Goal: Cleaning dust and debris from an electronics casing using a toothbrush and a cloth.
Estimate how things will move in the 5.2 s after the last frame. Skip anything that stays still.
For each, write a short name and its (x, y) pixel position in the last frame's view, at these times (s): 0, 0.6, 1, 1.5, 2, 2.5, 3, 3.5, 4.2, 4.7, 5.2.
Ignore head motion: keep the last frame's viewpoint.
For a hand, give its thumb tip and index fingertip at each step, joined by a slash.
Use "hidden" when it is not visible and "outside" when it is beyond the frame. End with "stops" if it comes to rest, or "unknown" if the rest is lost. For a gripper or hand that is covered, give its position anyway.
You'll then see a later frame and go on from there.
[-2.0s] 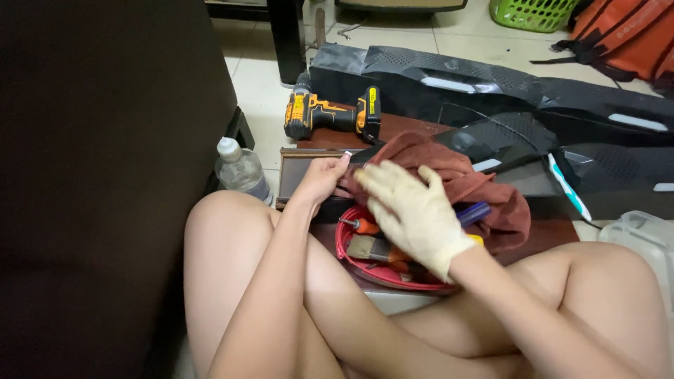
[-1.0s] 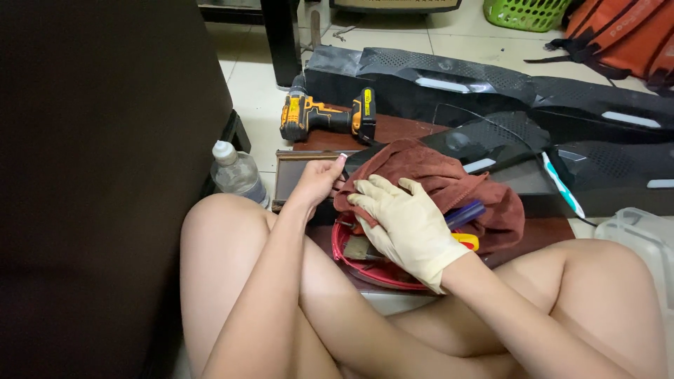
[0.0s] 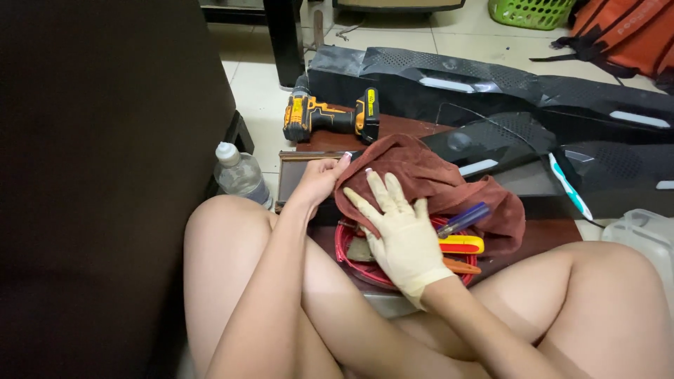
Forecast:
reddish-brown cloth: (437, 184) (464, 167) (440, 175) (446, 175) (454, 172) (451, 173) (434, 179) (459, 170) (451, 173) (438, 172) (437, 162)
left hand: (347, 155)/(343, 176) (346, 154)/(344, 174) (344, 153)/(342, 174) (345, 154)/(344, 174) (344, 154)/(342, 174) (343, 155)/(343, 175) (344, 154)/(343, 174) (345, 155)/(344, 174) (344, 155)/(343, 175) (340, 156)/(347, 170) (342, 168)/(348, 170)
right hand: (367, 229)/(347, 191) (409, 180)/(410, 153) (370, 206)/(360, 172) (365, 193)/(361, 164) (380, 167)/(386, 147) (377, 174)/(379, 151) (359, 211)/(354, 178) (385, 163)/(390, 151) (370, 149)/(378, 145) (355, 168)/(351, 160) (337, 151)/(354, 162)

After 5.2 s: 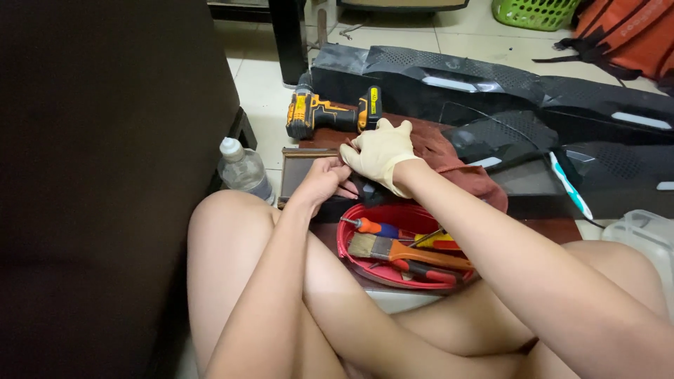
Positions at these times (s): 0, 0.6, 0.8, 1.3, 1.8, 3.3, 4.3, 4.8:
reddish-brown cloth: (442, 163) (459, 159) (448, 168) (492, 162) (454, 172) (452, 182) (447, 171) (459, 177)
left hand: (347, 167)/(353, 169) (353, 163)/(352, 173) (353, 164)/(354, 171) (353, 162)/(353, 168) (354, 161)/(353, 172) (353, 163)/(354, 172) (350, 150)/(356, 170) (349, 152)/(354, 169)
right hand: (343, 150)/(359, 162) (374, 134)/(384, 151) (345, 155)/(343, 151) (421, 127)/(430, 138) (363, 157)/(359, 146) (378, 211)/(371, 176) (393, 195)/(397, 170) (378, 158)/(388, 151)

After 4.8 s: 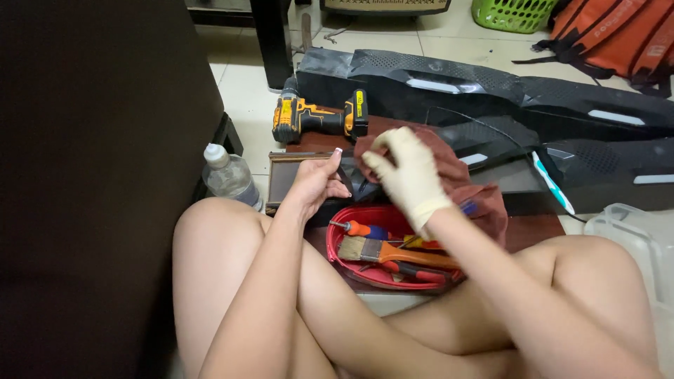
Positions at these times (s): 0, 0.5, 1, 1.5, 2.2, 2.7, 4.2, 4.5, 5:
reddish-brown cloth: (444, 174) (431, 181) (438, 177) (425, 181) (427, 166) (429, 163) (492, 174) (500, 202) (513, 192)
left hand: (337, 153)/(342, 170) (334, 151)/(342, 168) (336, 152)/(343, 169) (338, 149)/(346, 167) (336, 152)/(343, 169) (335, 151)/(342, 168) (335, 152)/(342, 165) (353, 158)/(344, 155) (361, 170)/(347, 149)
right hand: (364, 158)/(374, 151) (402, 145)/(419, 139) (372, 170)/(381, 150) (344, 191)/(351, 172) (397, 173)/(419, 141) (414, 174)/(441, 145) (499, 112)/(505, 110) (483, 190)/(494, 182) (458, 182)/(469, 171)

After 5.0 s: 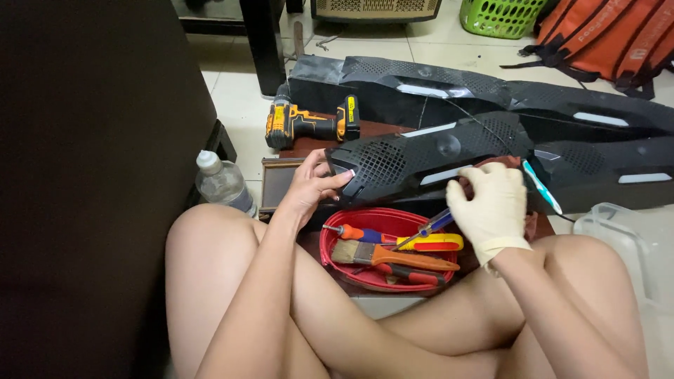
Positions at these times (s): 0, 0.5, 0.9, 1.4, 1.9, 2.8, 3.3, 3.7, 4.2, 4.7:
reddish-brown cloth: (500, 195) (507, 214) stops
black casing panel with grilles: (430, 156) (426, 158) (429, 157) (437, 155) (445, 155) (430, 126) (421, 128) (416, 150) (402, 161) (405, 169)
white and teal toothbrush: (542, 187) (542, 187) (542, 187) (547, 182) (562, 185) (562, 142) (569, 158) (570, 192) (589, 163) (527, 146)
left hand: (352, 175)/(338, 154) (346, 168)/(331, 159) (360, 195)/(324, 142) (375, 199)/(365, 148) (338, 179)/(372, 151) (335, 142)/(337, 126) (316, 139)/(319, 125) (308, 158)/(319, 127) (276, 182)/(281, 157) (308, 155)/(300, 166)
right hand: (448, 186)/(459, 175) (437, 191)/(448, 178) (550, 181)/(562, 181) (537, 177)/(545, 192) (553, 173)/(542, 184) (562, 146)/(536, 150) (572, 156)/(550, 169) (586, 190)/(573, 216) (600, 171)/(578, 190) (532, 153)/(528, 166)

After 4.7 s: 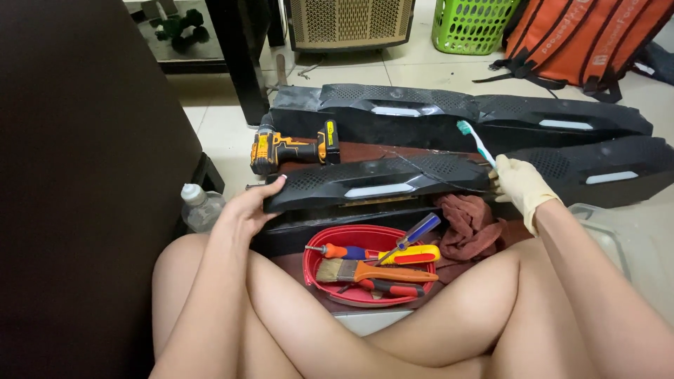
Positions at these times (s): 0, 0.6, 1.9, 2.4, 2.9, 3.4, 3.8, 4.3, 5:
black casing panel with grilles: (377, 182) (364, 132) (349, 176) (392, 170) (379, 176) (374, 173) (374, 173) (376, 175) (383, 176)
white and teal toothbrush: (483, 152) (557, 126) (540, 145) (556, 148) (539, 117) (346, 196) (329, 201) (333, 202) (338, 201)
left hand: (283, 175)/(278, 187) (282, 149)/(273, 127) (306, 201)/(316, 198) (288, 217)/(290, 201) (292, 207)/(298, 195) (264, 172)/(291, 175) (273, 170)/(293, 171) (275, 171)/(284, 171) (277, 173)/(286, 171)
right hand: (496, 158)/(496, 170) (557, 141)/(550, 140) (545, 164)/(533, 166) (560, 168)/(551, 169) (536, 147)/(525, 160) (375, 214)/(358, 195) (360, 215)/(353, 217) (360, 211)/(354, 207) (361, 206)/(349, 204)

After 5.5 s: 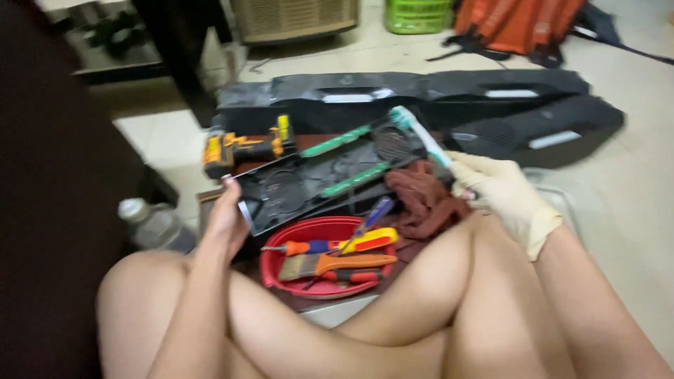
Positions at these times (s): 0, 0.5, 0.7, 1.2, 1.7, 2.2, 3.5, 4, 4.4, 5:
black casing panel with grilles: (333, 168) (339, 164) (342, 165) (347, 161) (348, 160) (344, 164) (332, 159) (337, 162) stops
white and teal toothbrush: (432, 144) (600, 211) (584, 211) (557, 208) (553, 199) (552, 205) (308, 178) (281, 184) (279, 186) (280, 193)
left hand: (225, 181)/(245, 178) (235, 171)/(258, 175) (237, 172)/(260, 177) (238, 168)/(259, 175) (237, 168)/(258, 174) (235, 174)/(257, 179) (223, 175)/(244, 175) (228, 171)/(249, 170) stops
right hand: (452, 162)/(447, 153) (612, 227)/(611, 221) (594, 225)/(592, 226) (573, 215)/(578, 224) (570, 209)/(579, 217) (571, 212)/(581, 220) (333, 196)/(322, 181) (307, 188)/(291, 184) (305, 195)/(298, 189) (304, 202)/(295, 196)

